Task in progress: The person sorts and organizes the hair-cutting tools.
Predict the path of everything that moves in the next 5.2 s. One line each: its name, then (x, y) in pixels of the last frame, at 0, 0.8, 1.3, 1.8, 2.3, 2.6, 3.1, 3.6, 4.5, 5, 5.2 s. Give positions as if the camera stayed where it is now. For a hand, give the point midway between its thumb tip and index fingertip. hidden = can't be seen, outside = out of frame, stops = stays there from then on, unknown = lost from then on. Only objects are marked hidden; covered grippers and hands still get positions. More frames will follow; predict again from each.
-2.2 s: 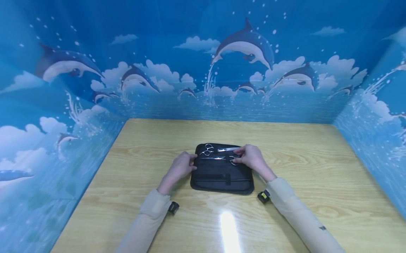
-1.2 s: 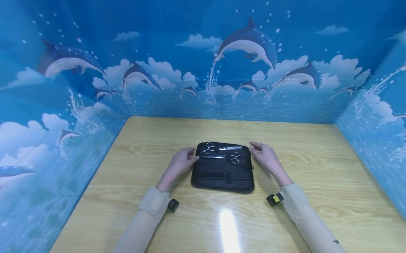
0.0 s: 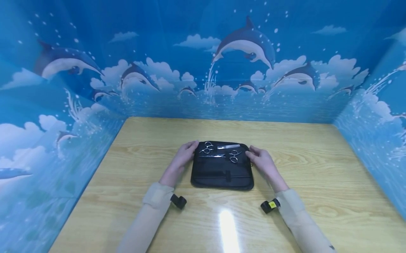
left hand: (196, 142) (198, 136) (197, 135) (197, 135) (196, 136) (196, 137) (202, 142) (203, 148) (203, 158) (202, 164) (202, 165)
right hand: (248, 148) (249, 143) (250, 142) (250, 141) (250, 140) (251, 141) (250, 145) (250, 149) (249, 158) (250, 164) (251, 165)

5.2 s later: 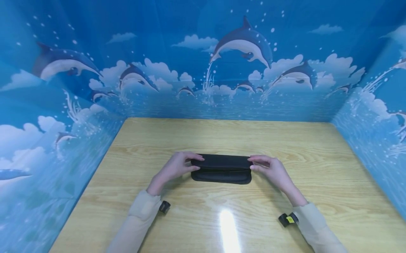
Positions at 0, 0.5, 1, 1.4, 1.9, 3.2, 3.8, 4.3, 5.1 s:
left hand: (201, 164) (201, 168) (200, 172) (206, 165) (225, 165) (225, 170) unknown
right hand: (249, 163) (250, 165) (247, 168) (250, 163) (251, 161) (252, 165) (256, 169) (253, 167) (255, 171)

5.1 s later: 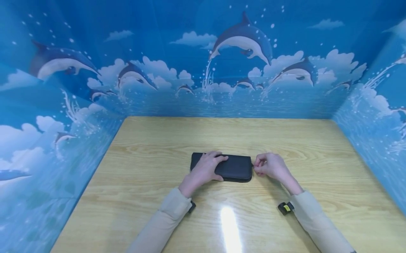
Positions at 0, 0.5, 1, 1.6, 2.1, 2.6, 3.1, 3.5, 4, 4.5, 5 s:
right hand: (255, 169) (256, 172) (257, 174) (257, 177) (257, 177) (256, 179) (255, 181) (254, 181) (253, 183) (252, 184) (249, 186)

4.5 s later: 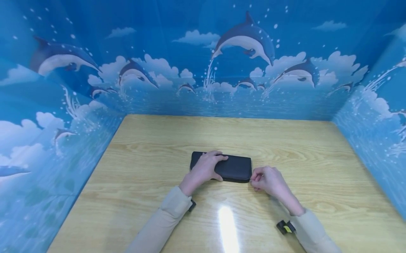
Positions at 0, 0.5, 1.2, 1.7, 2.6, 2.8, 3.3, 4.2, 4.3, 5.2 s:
right hand: (252, 184) (249, 186) (248, 186) (248, 186) (244, 186) (242, 186) (241, 186) (238, 185) (237, 185) (233, 184)

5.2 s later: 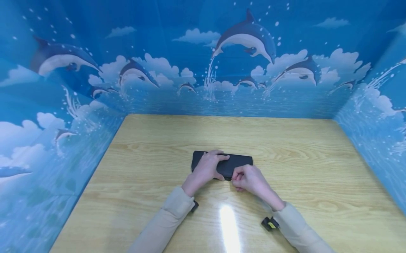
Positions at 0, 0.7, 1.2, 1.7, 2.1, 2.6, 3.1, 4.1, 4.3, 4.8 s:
right hand: (234, 183) (231, 183) (229, 182) (231, 180) (230, 179) (234, 164) stops

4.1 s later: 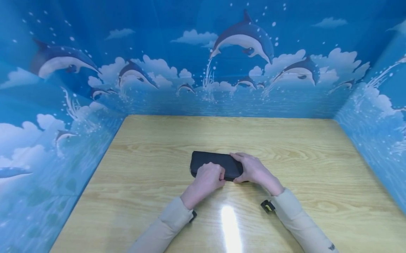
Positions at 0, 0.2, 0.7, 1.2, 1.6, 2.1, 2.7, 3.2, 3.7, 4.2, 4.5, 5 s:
left hand: (221, 183) (220, 182) (218, 182) (216, 181) (213, 181) (211, 181) (210, 181) (209, 181) (207, 180) stops

